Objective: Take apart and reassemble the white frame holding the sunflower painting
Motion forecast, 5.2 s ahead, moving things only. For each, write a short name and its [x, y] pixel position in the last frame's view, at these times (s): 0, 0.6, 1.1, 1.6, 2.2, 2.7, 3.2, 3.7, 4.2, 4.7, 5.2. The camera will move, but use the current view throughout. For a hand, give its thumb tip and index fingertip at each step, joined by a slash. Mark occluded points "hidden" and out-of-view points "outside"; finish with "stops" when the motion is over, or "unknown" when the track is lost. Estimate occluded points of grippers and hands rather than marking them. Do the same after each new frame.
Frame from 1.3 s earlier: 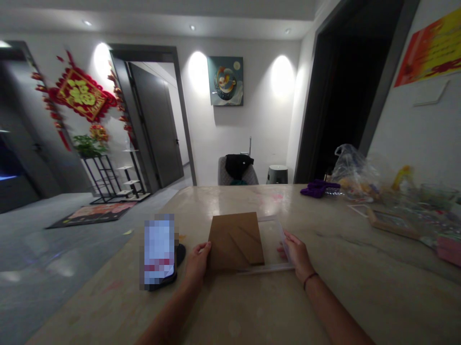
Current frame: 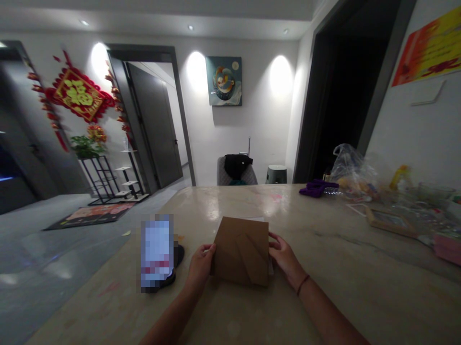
brown backing board with stand: [242, 250] [229, 246] [237, 240] [284, 227] [290, 241] stops
white picture frame: [271, 261] [264, 247] [266, 234] [252, 249] [239, 243] [239, 243] [239, 243] [240, 246] stops
sunflower painting: hidden [264, 243] [258, 245] [251, 247] [239, 242] [239, 242] [239, 242] [241, 245] [238, 243] [239, 242] [240, 237]
left hand: [216, 244]/[218, 249] [204, 239]/[206, 244] [211, 240]/[214, 244] [238, 276]/[235, 252] [228, 265]/[221, 248] [228, 265]/[222, 250] [229, 268]/[225, 251] [224, 272]/[226, 261] [228, 272]/[228, 256] [232, 268]/[228, 252] [217, 251]/[223, 244]
right hand: [264, 247]/[266, 233] [271, 245]/[270, 233] [263, 238]/[261, 237] [307, 228]/[307, 223] [309, 239]/[309, 237] [280, 247]/[287, 234] [251, 263]/[259, 240] [254, 263]/[256, 246] [248, 266]/[254, 242] [259, 251]/[249, 241] [269, 249]/[256, 239]

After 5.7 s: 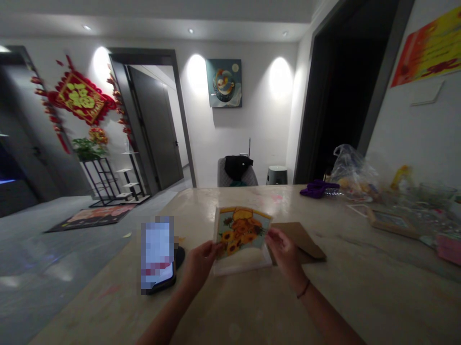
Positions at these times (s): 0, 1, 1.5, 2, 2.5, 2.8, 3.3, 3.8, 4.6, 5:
sunflower painting: [243, 231] [240, 257] [242, 238] [248, 241] [246, 245] [244, 245] [251, 246] [247, 253] [243, 258] [240, 258]
left hand: [221, 245]/[223, 251] [218, 245]/[219, 250] [234, 252]/[221, 246] [223, 247]/[224, 246] [220, 242]/[223, 249] [219, 242]/[219, 248] [212, 246]/[212, 245] [219, 262]/[220, 256] [216, 263]/[216, 248] [214, 261]/[215, 248]
right hand: [267, 237]/[266, 233] [267, 237]/[262, 239] [256, 246]/[257, 251] [270, 236]/[268, 237] [268, 239]/[267, 242] [266, 241]/[264, 244] [271, 236]/[269, 240] [267, 244]/[264, 244] [289, 244]/[291, 233] [300, 239]/[298, 235]

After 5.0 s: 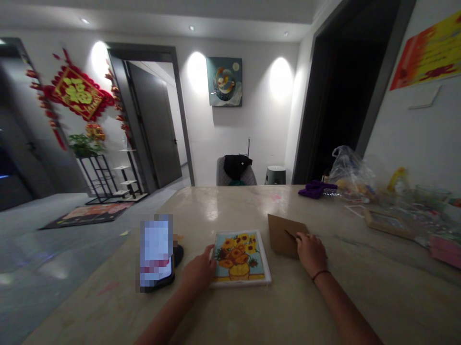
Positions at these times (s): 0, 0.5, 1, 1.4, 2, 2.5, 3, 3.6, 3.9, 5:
brown backing board with stand: [291, 238] [244, 253] [241, 255] [240, 255] [240, 256] [240, 255] [241, 248] [244, 237] [245, 236] [245, 229]
white picture frame: [240, 258] [239, 282] [238, 284] [238, 283] [239, 282] [240, 281] [241, 272] [244, 257] [245, 254] [247, 245]
sunflower painting: [238, 257] [218, 254] hidden hidden hidden hidden hidden hidden hidden hidden
left hand: [213, 260]/[213, 247] [216, 253]/[216, 248] [218, 255]/[216, 247] [214, 257]/[216, 247] [227, 261]/[216, 246] [222, 256]/[211, 242] [235, 277]/[226, 251] [224, 260]/[224, 255] [209, 245]/[205, 225] [225, 259]/[225, 266]
right hand: [298, 238]/[296, 234] [253, 255]/[250, 250] [248, 260]/[245, 253] [248, 257]/[251, 244] [247, 261]/[251, 244] [250, 277]/[253, 248] [255, 253]/[256, 245] [256, 256]/[256, 245] [277, 240]/[280, 220] [265, 238]/[267, 229]

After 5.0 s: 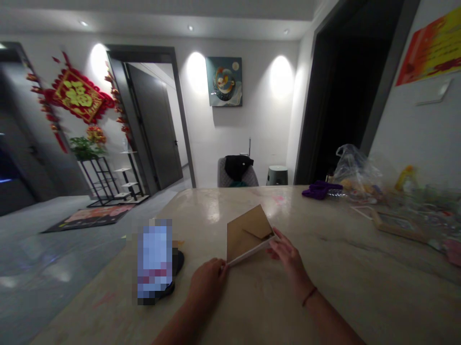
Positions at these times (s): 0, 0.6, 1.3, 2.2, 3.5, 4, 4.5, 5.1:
brown backing board with stand: [249, 234] [260, 231] hidden hidden hidden [251, 253] [239, 241] [243, 253]
white picture frame: [251, 251] [266, 226] [240, 237] [246, 240] [249, 240] [248, 235] [236, 264] [243, 280]
left hand: [228, 267]/[228, 274] [226, 250]/[235, 246] [218, 250]/[221, 248] [207, 241]/[209, 278] [234, 271]/[240, 258] [244, 268]/[243, 264] [227, 248]/[226, 254] [219, 248]/[226, 260]
right hand: [270, 244]/[271, 233] [268, 251]/[266, 239] [267, 255]/[263, 246] [290, 233]/[285, 266] [268, 243]/[263, 248] [261, 249]/[264, 234] [252, 260]/[256, 248] [261, 263]/[261, 248]

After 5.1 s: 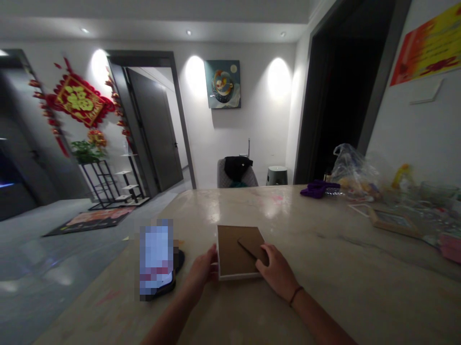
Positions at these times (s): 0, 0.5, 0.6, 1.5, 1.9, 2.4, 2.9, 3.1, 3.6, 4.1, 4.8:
brown backing board with stand: [241, 250] [243, 253] [243, 254] [246, 248] [241, 254] [241, 256] [242, 255] [242, 255] [231, 243] [239, 246] [295, 242]
white picture frame: [241, 276] [245, 279] [245, 280] [246, 276] [243, 281] [246, 281] [272, 267] [273, 266] [273, 250] [265, 240] [241, 249]
sunflower painting: hidden hidden hidden hidden hidden hidden [272, 247] [273, 246] [272, 247] [264, 236] [241, 248]
left hand: [219, 246]/[226, 257] [224, 255]/[226, 269] [225, 255]/[225, 269] [230, 260]/[228, 249] [226, 255]/[220, 266] [222, 257]/[215, 266] [221, 257]/[214, 267] [221, 256]/[214, 267] [209, 246]/[212, 254] [218, 246]/[219, 254] [226, 269]/[223, 264]
right hand: [259, 260]/[259, 245] [258, 256]/[260, 244] [258, 256]/[261, 244] [260, 252]/[263, 242] [257, 254]/[259, 248] [265, 250]/[263, 252] [283, 246]/[283, 252] [288, 245]/[287, 249] [286, 246]/[286, 243] [270, 241]/[263, 243] [319, 240]/[318, 232]

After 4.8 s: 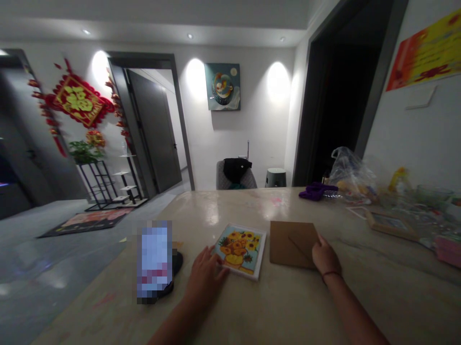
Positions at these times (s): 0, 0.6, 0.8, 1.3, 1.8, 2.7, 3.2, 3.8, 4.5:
white picture frame: [240, 251] [241, 254] [239, 255] [238, 262] stops
sunflower painting: [240, 250] [240, 254] [239, 256] [240, 255] [240, 253] [240, 239] [235, 232] [253, 219] [245, 243]
left hand: [224, 271]/[222, 267] [236, 283]/[232, 281] [238, 285]/[236, 278] [240, 285]/[238, 270] [240, 286]/[238, 268] [221, 251]/[214, 244] [222, 250]/[219, 260] [240, 263]/[241, 258] [221, 253]/[222, 257]
right hand: [317, 243]/[316, 234] [284, 243]/[286, 235] [257, 257]/[260, 250] [247, 282]/[260, 249] [249, 273]/[254, 249] [265, 246]/[264, 244] [253, 260]/[246, 248] [265, 241]/[270, 246] [265, 247]/[265, 244]

